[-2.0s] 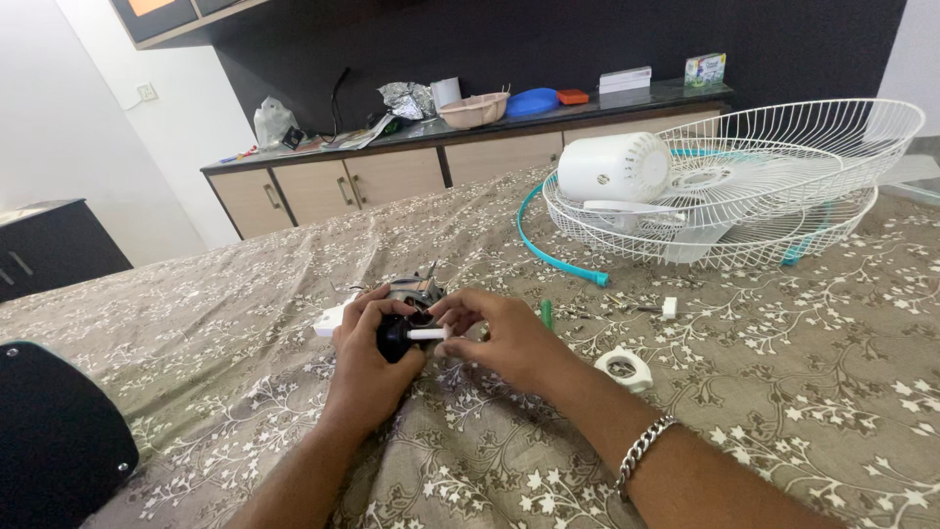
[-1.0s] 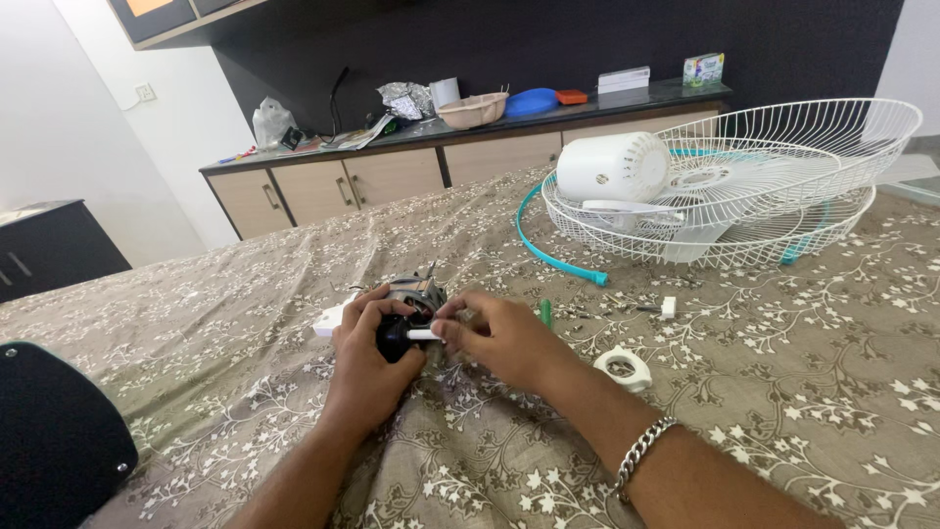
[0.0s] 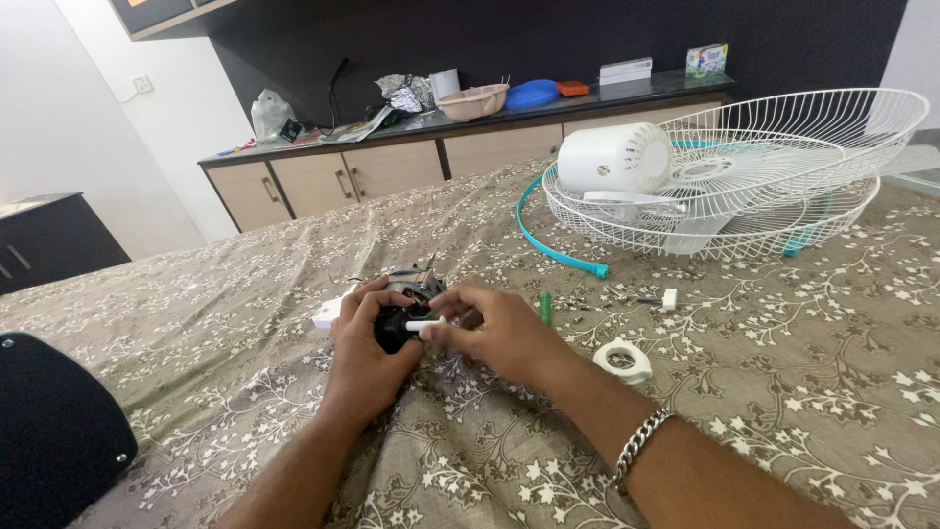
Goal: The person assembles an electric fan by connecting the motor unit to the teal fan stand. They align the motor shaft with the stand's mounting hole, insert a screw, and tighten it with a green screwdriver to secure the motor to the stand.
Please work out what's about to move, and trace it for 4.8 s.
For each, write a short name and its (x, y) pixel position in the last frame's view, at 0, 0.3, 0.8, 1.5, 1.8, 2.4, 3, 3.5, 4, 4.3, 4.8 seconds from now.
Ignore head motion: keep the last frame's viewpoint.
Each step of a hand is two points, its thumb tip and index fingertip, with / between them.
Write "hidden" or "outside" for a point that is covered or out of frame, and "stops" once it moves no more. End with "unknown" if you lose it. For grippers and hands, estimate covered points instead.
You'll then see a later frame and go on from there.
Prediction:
left hand: (425, 344)/(403, 308) (425, 345)/(405, 305) (417, 346)/(404, 304) (419, 344)/(400, 303) (418, 342)/(391, 304) (418, 336)/(353, 305) (411, 345)/(363, 304) (412, 341)/(365, 303) stops
right hand: (431, 335)/(438, 313) (426, 343)/(436, 307) (438, 328)/(441, 325) (435, 332)/(441, 328) (432, 332)/(436, 318) (416, 327)/(435, 331) (427, 345)/(438, 329) (430, 346)/(437, 322) (431, 349)/(437, 323) (429, 342)/(445, 335) (430, 348)/(433, 328)

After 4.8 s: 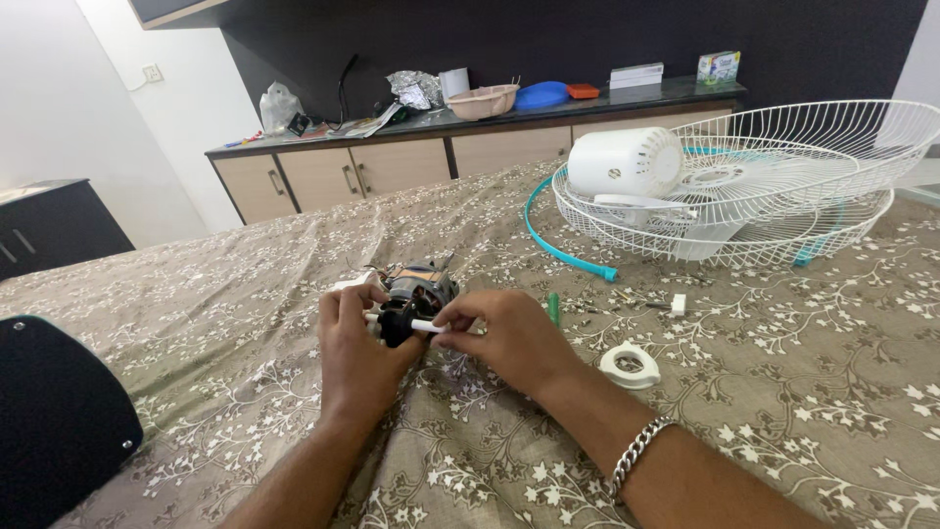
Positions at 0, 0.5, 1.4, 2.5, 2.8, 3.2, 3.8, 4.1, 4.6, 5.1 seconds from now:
fan motor unit with white bracket: (413, 297) (414, 295) (417, 296) (421, 296) (432, 294) (434, 297) (425, 303) (425, 303) (428, 302) (439, 301)
left hand: (415, 337)/(380, 299) (417, 335)/(381, 299) (415, 342)/(378, 297) (367, 311)/(345, 313) (357, 284)/(363, 297) (353, 294)/(359, 288) (341, 299)/(374, 308) (338, 301)/(382, 300) (338, 307)/(371, 300) (349, 298)/(387, 298)
right hand: (437, 344)/(441, 324) (440, 324)/(453, 346) (433, 350)/(455, 337) (465, 303)/(461, 295) (496, 302)/(487, 293) (496, 308)/(489, 302) (481, 321)/(474, 314) (442, 321)/(464, 332) (444, 340)/(470, 330) (444, 353)/(468, 309)

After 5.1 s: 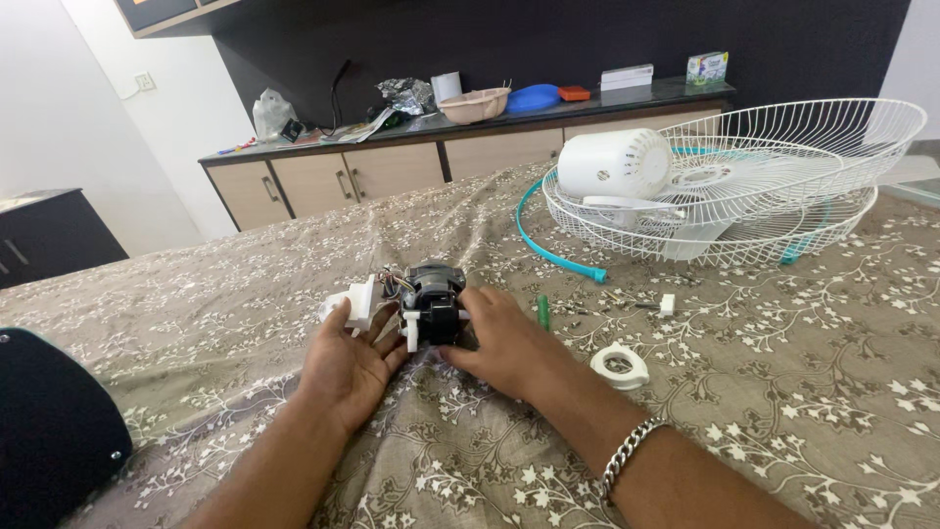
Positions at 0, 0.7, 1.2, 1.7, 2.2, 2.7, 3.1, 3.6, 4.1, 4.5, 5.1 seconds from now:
fan motor unit with white bracket: (433, 303) (432, 306) (422, 305) (420, 294) (451, 266) (451, 272) (452, 278) (450, 292) stops
teal fan stand: (53, 425) (46, 419) outside (97, 313) (248, 343) (249, 338) (83, 296) (174, 318) (175, 319) (125, 291) (88, 300)
left hand: (343, 301)/(382, 301) (56, 317)/(13, 307) (46, 361)/(12, 349) (89, 382)/(57, 336) (260, 416)/(258, 391) (239, 255)/(198, 215) (264, 278)/(278, 209) (306, 375)/(333, 313) (272, 302)/(273, 322) (181, 285)/(230, 262) (87, 348)/(177, 295)
right hand: (438, 355)/(463, 311) (435, 356)/(456, 315) (432, 366)/(451, 332) (416, 351)/(438, 317) (441, 314)/(466, 294) (441, 319)/(464, 295) (452, 330)/(473, 298) (457, 346)/(473, 305) (457, 351)/(477, 314) stops

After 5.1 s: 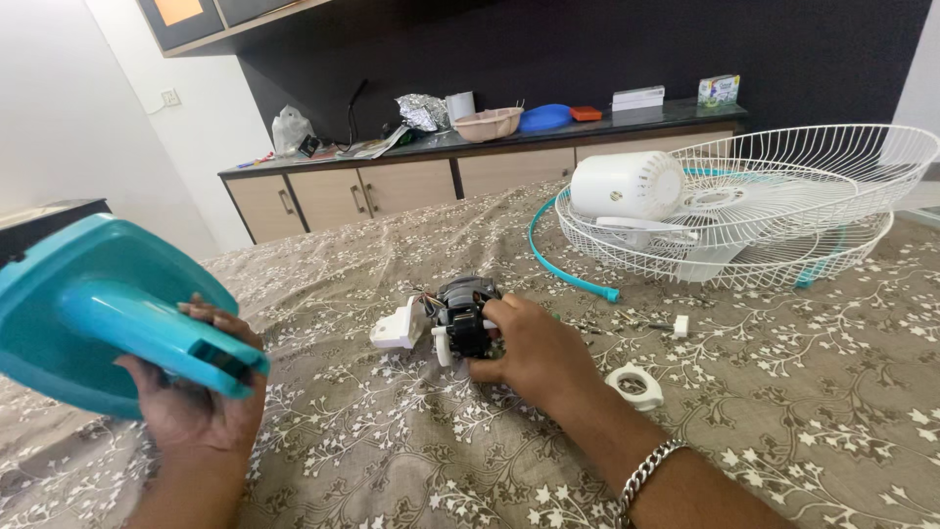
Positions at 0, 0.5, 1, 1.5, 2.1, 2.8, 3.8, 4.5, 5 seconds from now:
fan motor unit with white bracket: (466, 314) (464, 315) (469, 317) (468, 314) (455, 328) (464, 322) (465, 318) (491, 317) (492, 322)
teal fan stand: (106, 319) (78, 363) (117, 370) (174, 357) (193, 336) (198, 333) (208, 328) (235, 321) (252, 315)
left hand: (101, 365)/(190, 314) (55, 429)/(172, 351) (152, 337)/(159, 354) (227, 352)/(219, 366) (292, 319)/(287, 340) (286, 330)/(293, 334) (334, 328)/(334, 327) (355, 326)/(364, 320) (362, 322)/(370, 323)
right hand: (467, 380)/(487, 335) (464, 377)/(484, 331) (464, 378)/(491, 338) (444, 347)/(493, 345) (422, 301)/(488, 244) (443, 332)/(461, 268) (453, 345)/(460, 270) (475, 336)/(490, 262) (468, 330)/(491, 273)

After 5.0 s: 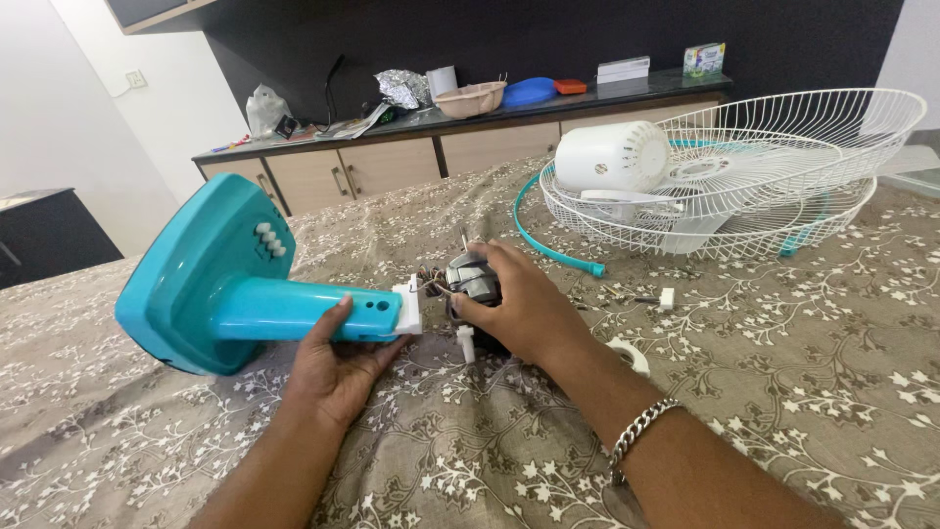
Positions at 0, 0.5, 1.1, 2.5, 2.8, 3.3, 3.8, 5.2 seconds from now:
fan motor unit with white bracket: (476, 294) (484, 293) (484, 293) (484, 293) (484, 279) (490, 281) (487, 284) (493, 290)
teal fan stand: (231, 294) (212, 304) (212, 304) (213, 302) (220, 301) (208, 315) (216, 304) (213, 305)
screw with white knob: (660, 300) hidden hidden hidden hidden hidden hidden (392, 304)
left hand: (346, 299)/(355, 300) (352, 311)/(364, 300) (352, 315)/(359, 303) (352, 324)/(361, 305) (318, 292)/(358, 297) (337, 306)/(357, 303) (347, 296)/(366, 303) (340, 295)/(366, 306)
right hand: (454, 304)/(477, 246) (538, 284)/(564, 282) (608, 390)/(614, 343) (461, 268)/(450, 255) (420, 349)/(414, 304) (434, 336)/(423, 307) (423, 326)/(425, 308) (392, 317)/(393, 297)

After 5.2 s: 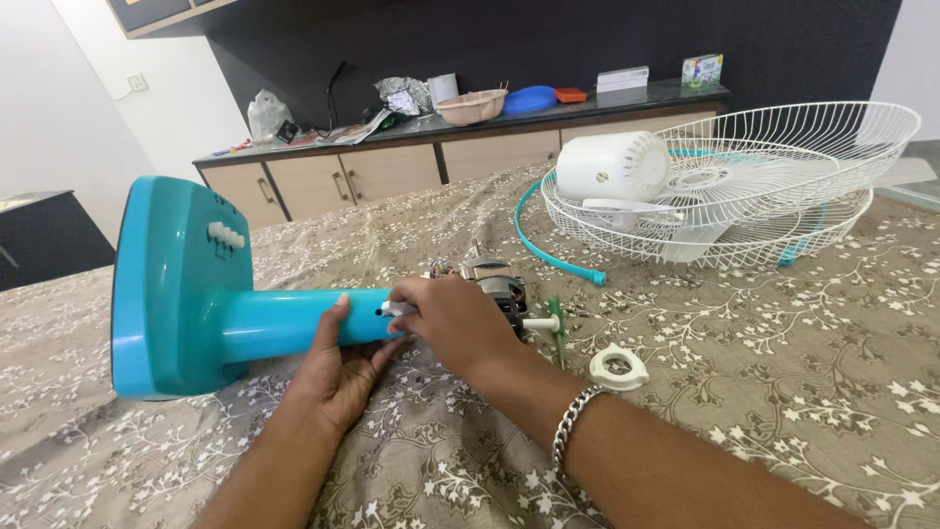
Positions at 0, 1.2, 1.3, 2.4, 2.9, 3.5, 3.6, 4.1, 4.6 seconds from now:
screw with white knob: (394, 309) (373, 310) stops
right hand: (394, 321)/(394, 302) (379, 318)/(364, 299) (372, 323)/(381, 304) (374, 364)/(418, 344) (359, 358)/(363, 286) (376, 352)/(398, 332) (394, 340)/(363, 303) (362, 316)/(376, 309) (361, 306)/(403, 301)

